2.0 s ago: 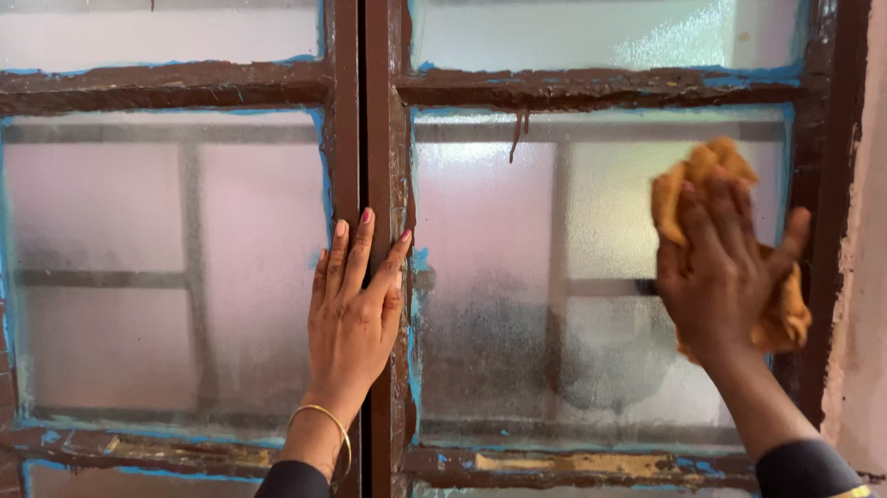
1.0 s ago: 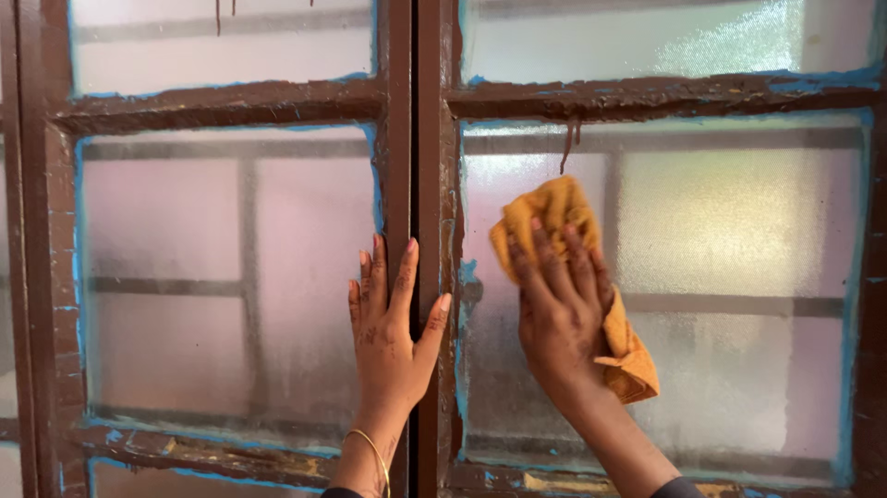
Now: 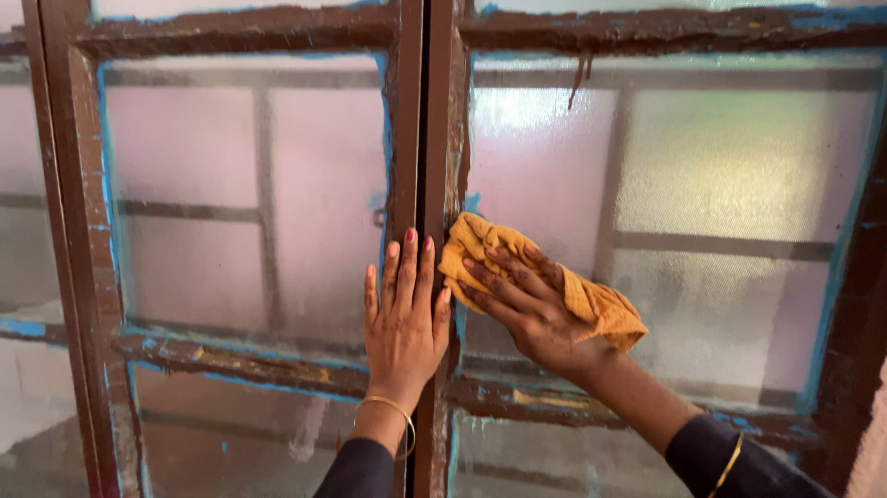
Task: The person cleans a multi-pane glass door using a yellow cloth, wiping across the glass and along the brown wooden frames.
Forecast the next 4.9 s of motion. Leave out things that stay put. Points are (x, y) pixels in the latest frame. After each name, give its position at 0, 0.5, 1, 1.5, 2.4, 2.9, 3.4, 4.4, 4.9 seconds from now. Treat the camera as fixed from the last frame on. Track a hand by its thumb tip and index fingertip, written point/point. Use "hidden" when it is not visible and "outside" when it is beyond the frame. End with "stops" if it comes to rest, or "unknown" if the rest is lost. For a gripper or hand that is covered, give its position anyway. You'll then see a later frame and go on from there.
yellow cloth: (541, 281) (543, 304) (548, 341) (627, 376) (768, 152) (821, 173) (780, 129) (539, 15) outside
left hand: (444, 290)/(427, 241) (440, 290)/(427, 240) (443, 288)/(430, 239) (455, 294)/(461, 247) (468, 306)/(483, 264) (451, 310)/(475, 261) (464, 241)/(472, 185) (449, 17)/outside (440, 13)/outside
right hand: (504, 305)/(466, 285) (510, 336)/(469, 315) (529, 394)/(485, 379) (605, 417)/(559, 412) (699, 178)/(688, 122) (765, 185)/(789, 128) (735, 115)/(744, 77) (478, 7)/outside outside

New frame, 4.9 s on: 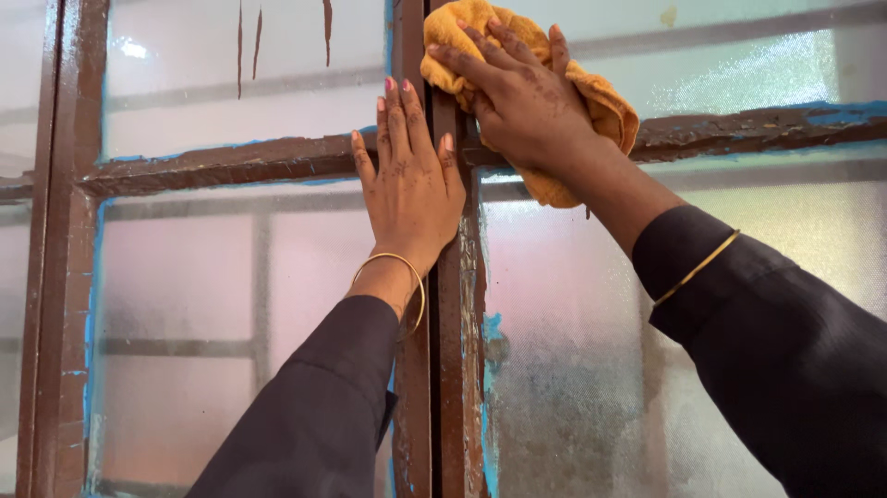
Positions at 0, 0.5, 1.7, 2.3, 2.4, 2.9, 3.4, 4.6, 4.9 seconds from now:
yellow cloth: (529, 97) (529, 44) outside outside outside (837, 50) (508, 78) (382, 81) (365, 79)
left hand: (447, 139)/(407, 85) (456, 43)/outside (461, 45)/outside (461, 48)/outside (460, 50)/outside (460, 55)/outside (361, 105)/(366, 52) (144, 138)/(159, 90) (110, 150)/(111, 102)
right hand: (480, 91)/(434, 47) (459, 38)/outside outside outside outside (826, 15)/outside (500, 4)/outside (321, 54)/(332, 5) (311, 50)/outside

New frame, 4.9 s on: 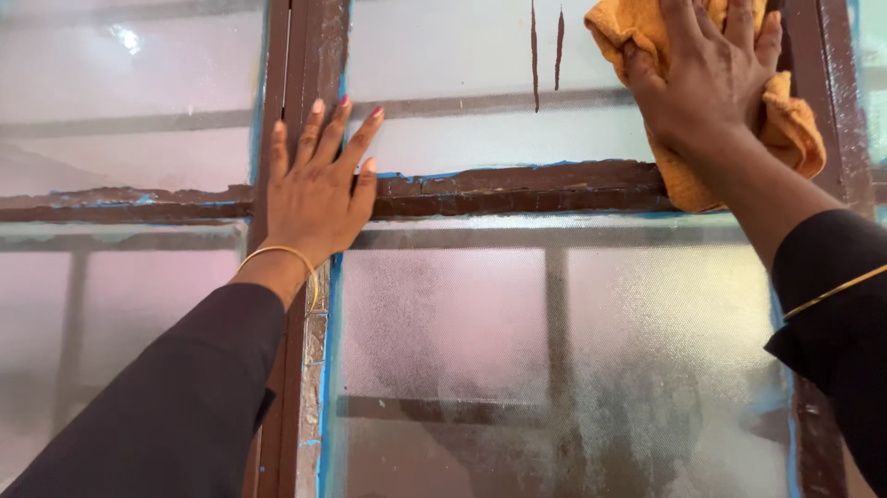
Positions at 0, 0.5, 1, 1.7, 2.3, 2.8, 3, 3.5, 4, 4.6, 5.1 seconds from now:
yellow cloth: (707, 94) (697, 91) (585, 92) (388, 93) (356, 25) (361, 86) (357, 72) (400, 40) (513, 27) (639, 51) (460, 73)
left hand: (368, 166)/(381, 109) (328, 160)/(304, 104) (309, 163)/(279, 93) (268, 140)/(250, 88) (257, 89)/(230, 34) (267, 56)/(262, 18) (275, 61)/(261, 19) (292, 76)/(278, 12) (283, 80)/(278, 21) (280, 79)/(280, 19) (288, 77)/(291, 18)
right hand: (634, 59)/outside (643, 61)/outside (538, 60)/(558, 17) (331, 69)/(328, 30) (297, 27)/outside (299, 76)/(286, 25) (299, 74)/(287, 22) (337, 12)/outside (441, 2)/outside (587, 15)/outside (388, 49)/outside

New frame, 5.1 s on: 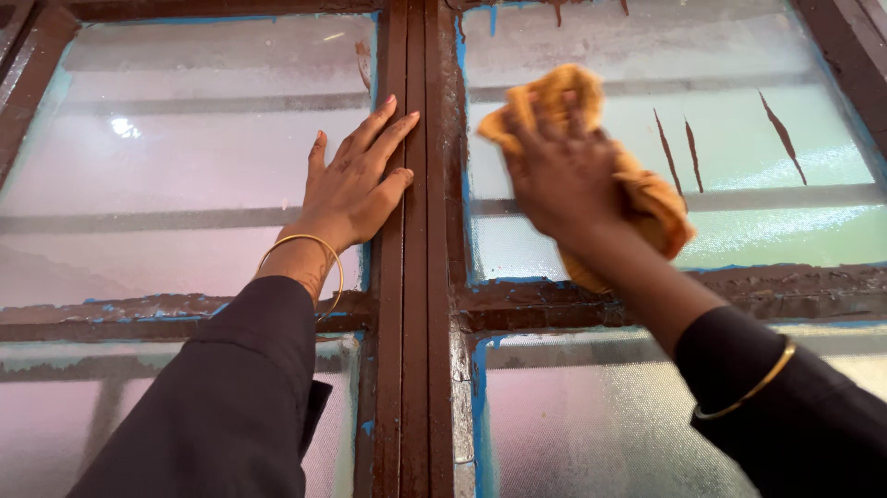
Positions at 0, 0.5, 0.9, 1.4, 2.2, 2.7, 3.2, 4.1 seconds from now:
yellow cloth: (585, 173) (561, 174) (610, 159) (794, 137) (868, 199) (772, 218) (607, 230) (573, 357)
left hand: (408, 173)/(414, 116) (458, 139)/(435, 96) (455, 150)/(437, 104) (451, 155)/(442, 109) (450, 199)/(438, 149) (458, 219)/(437, 157) (448, 242)/(434, 182) (444, 294)/(436, 216)
right hand: (507, 148)/(510, 101) (479, 171)/(475, 118) (522, 141)/(525, 89) (706, 103)/(725, 55) (802, 175)/(826, 128) (681, 186)/(698, 128) (527, 214)/(526, 161) (508, 341)/(492, 283)

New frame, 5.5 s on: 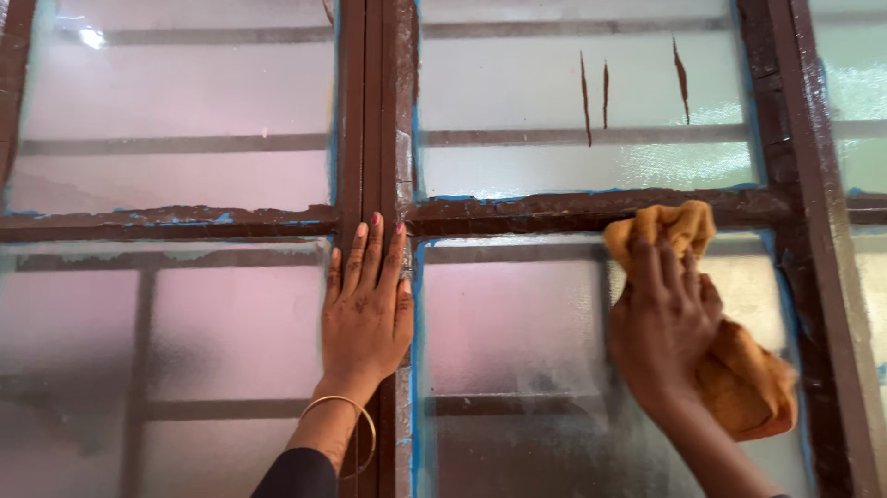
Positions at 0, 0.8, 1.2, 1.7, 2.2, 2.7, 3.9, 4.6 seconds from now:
yellow cloth: (697, 315) (504, 298) (494, 306) (494, 321) (489, 325) (485, 321) (509, 311) (572, 319)
left hand: (403, 283)/(398, 227) (400, 284)/(393, 225) (397, 283)/(388, 226) (396, 305)/(391, 238) (397, 312)/(392, 252) (391, 311)/(383, 249) (407, 309)/(389, 255) (408, 310)/(392, 257)
right hand: (640, 291)/(650, 229) (457, 287)/(438, 232) (431, 292)/(413, 240) (417, 324)/(416, 283) (414, 316)/(418, 288) (412, 307)/(404, 257) (427, 317)/(413, 258) (495, 312)/(492, 244)

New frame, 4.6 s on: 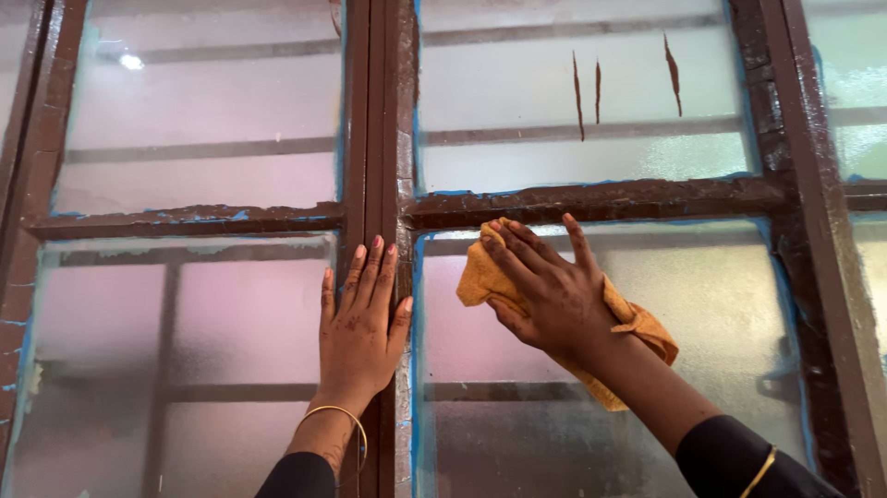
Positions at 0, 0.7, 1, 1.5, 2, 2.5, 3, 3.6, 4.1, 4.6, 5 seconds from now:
yellow cloth: (564, 307) (666, 314) (688, 313) (756, 322) (760, 333) (783, 428) (776, 479) (693, 329) (673, 314) (675, 310) (649, 313)
left hand: (408, 300)/(393, 250) (411, 297)/(394, 247) (548, 282)/(527, 229) (606, 300)/(601, 247) (606, 299)/(601, 246) (605, 300)/(600, 247) (603, 298)/(598, 244) (599, 296)/(594, 244) (595, 297)/(569, 243) (441, 302)/(424, 250) (431, 299)/(419, 251)
right hand: (490, 302)/(487, 236) (592, 290)/(608, 225) (617, 283)/(639, 224) (696, 272)/(750, 226) (710, 278)/(771, 234) (724, 362)/(787, 318) (726, 426)/(791, 387) (646, 264)/(703, 223) (628, 256)/(673, 216) (627, 256)/(671, 216) (601, 258)/(647, 215)

